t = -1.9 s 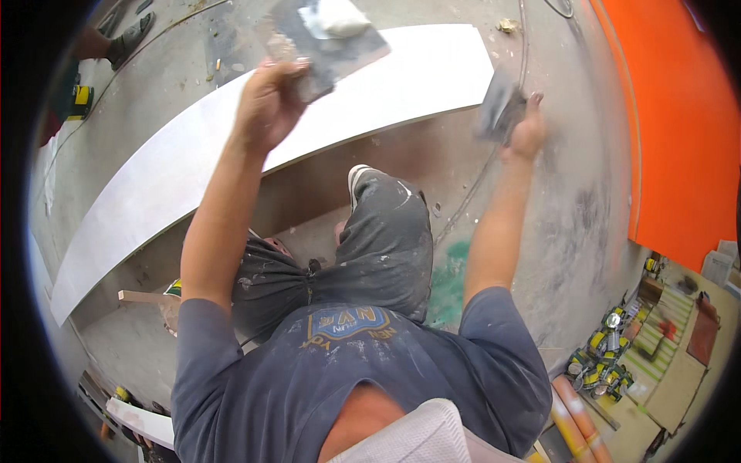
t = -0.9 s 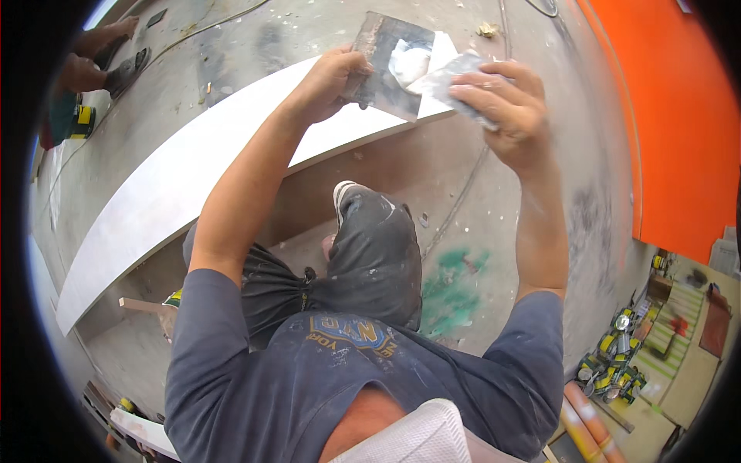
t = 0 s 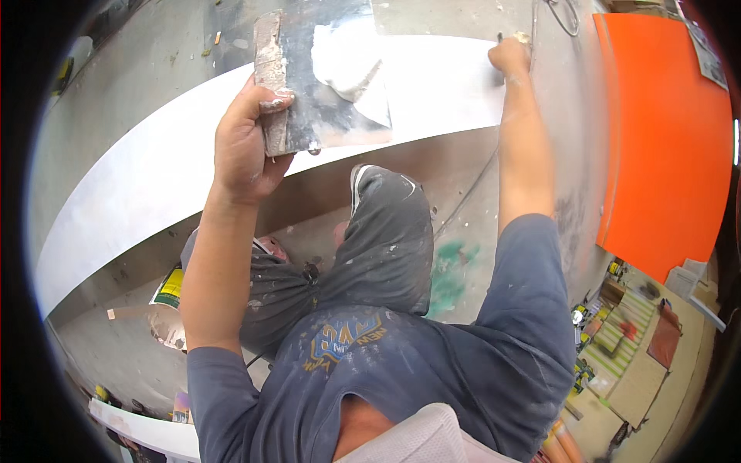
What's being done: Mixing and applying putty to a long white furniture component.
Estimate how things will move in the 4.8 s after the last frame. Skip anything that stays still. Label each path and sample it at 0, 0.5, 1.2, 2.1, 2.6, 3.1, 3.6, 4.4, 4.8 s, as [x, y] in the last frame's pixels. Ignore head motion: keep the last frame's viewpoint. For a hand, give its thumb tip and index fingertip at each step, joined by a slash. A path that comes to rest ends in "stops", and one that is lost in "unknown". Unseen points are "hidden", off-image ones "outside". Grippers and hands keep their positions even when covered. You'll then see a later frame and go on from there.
wide metal scraper with a mound of putty: [323, 79] [293, 83] [273, 80] [265, 70] [295, 72] [310, 77] [354, 70] [360, 63] [361, 68]
metal putty scraper with a dark grip: [498, 60] [523, 71] [504, 66] [506, 79] [501, 73] [500, 59] [518, 133] [529, 95] [518, 95]
left hand: [278, 94]/[298, 67] [245, 96]/[267, 67] [217, 84]/[232, 79] [207, 87]/[234, 71] [230, 87]/[254, 75] [239, 90]/[272, 78] [315, 66]/[323, 66] [309, 31]/[317, 33] [304, 39]/[319, 39]
right hand: [500, 54]/[503, 55] [524, 62]/[523, 65] [507, 58]/[507, 58] [505, 77]/[515, 72] [513, 85]/[501, 67] [516, 65]/[500, 55] [528, 150]/[518, 135] [538, 105]/[530, 89] [522, 90]/[521, 86]

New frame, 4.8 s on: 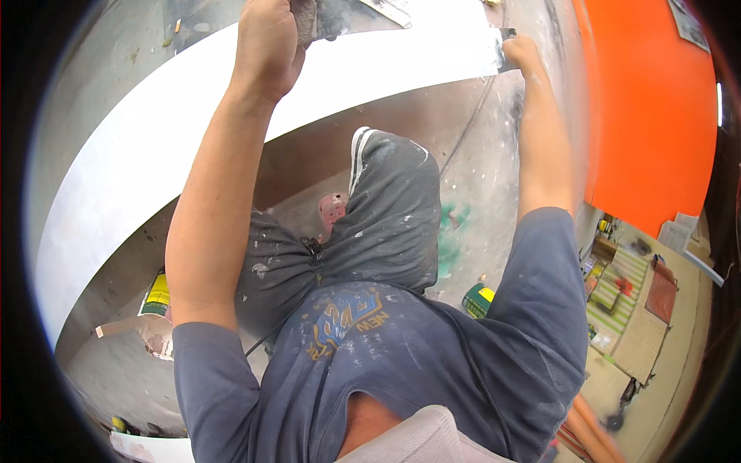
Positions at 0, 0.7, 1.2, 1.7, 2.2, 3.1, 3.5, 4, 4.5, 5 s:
wide metal scraper with a mound of putty: [351, 14] [269, 34] [271, 35] [255, 26] [299, 27] [305, 34] [280, 46] [217, 83] hidden hidden
metal putty scraper with a dark grip: [501, 51] [472, 50] [351, 54] [513, 53] [481, 72] [512, 72] [478, 79] [496, 69] [422, 68] [343, 52]
left hand: outside [217, 7]/[223, 8] outside outside outside [230, 2]/outside [197, 13]/outside [181, 10]/[193, 3] outside [111, 30]/[123, 18]
right hand: [506, 46]/[504, 43] [472, 49]/[475, 50] [365, 68]/[373, 67] [510, 64]/[518, 59] [492, 85]/[483, 62] [513, 91]/[504, 74] [486, 95]/[485, 72] [499, 70]/[497, 68] [420, 71]/[421, 74] [342, 48]/[345, 47]

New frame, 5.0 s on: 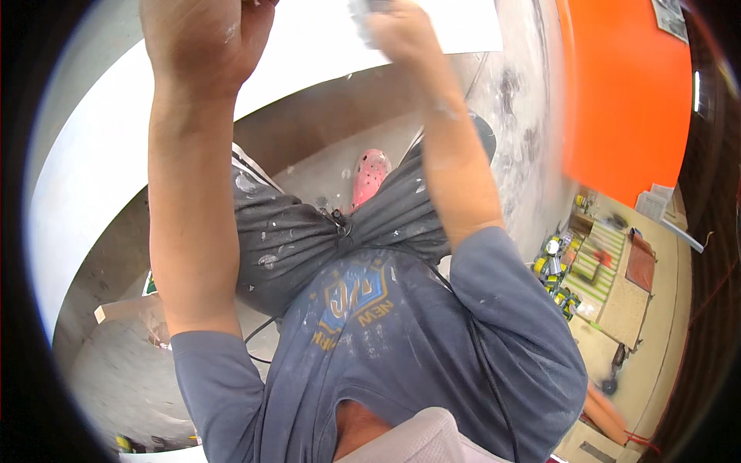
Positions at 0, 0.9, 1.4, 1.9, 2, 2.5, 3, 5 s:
metal putty scraper with a dark grip: [366, 20] [505, 44] [471, 37] [287, 51] [264, 53] [505, 3] [514, 19] [494, 27]
right hand: [368, 16]/[366, 16] [507, 41]/[507, 41] [470, 37]/[471, 38] [305, 71]/[305, 69] [296, 66]/[298, 64] [494, 19]/[530, 6] [516, 32]/[515, 17] [471, 42]/[481, 25]

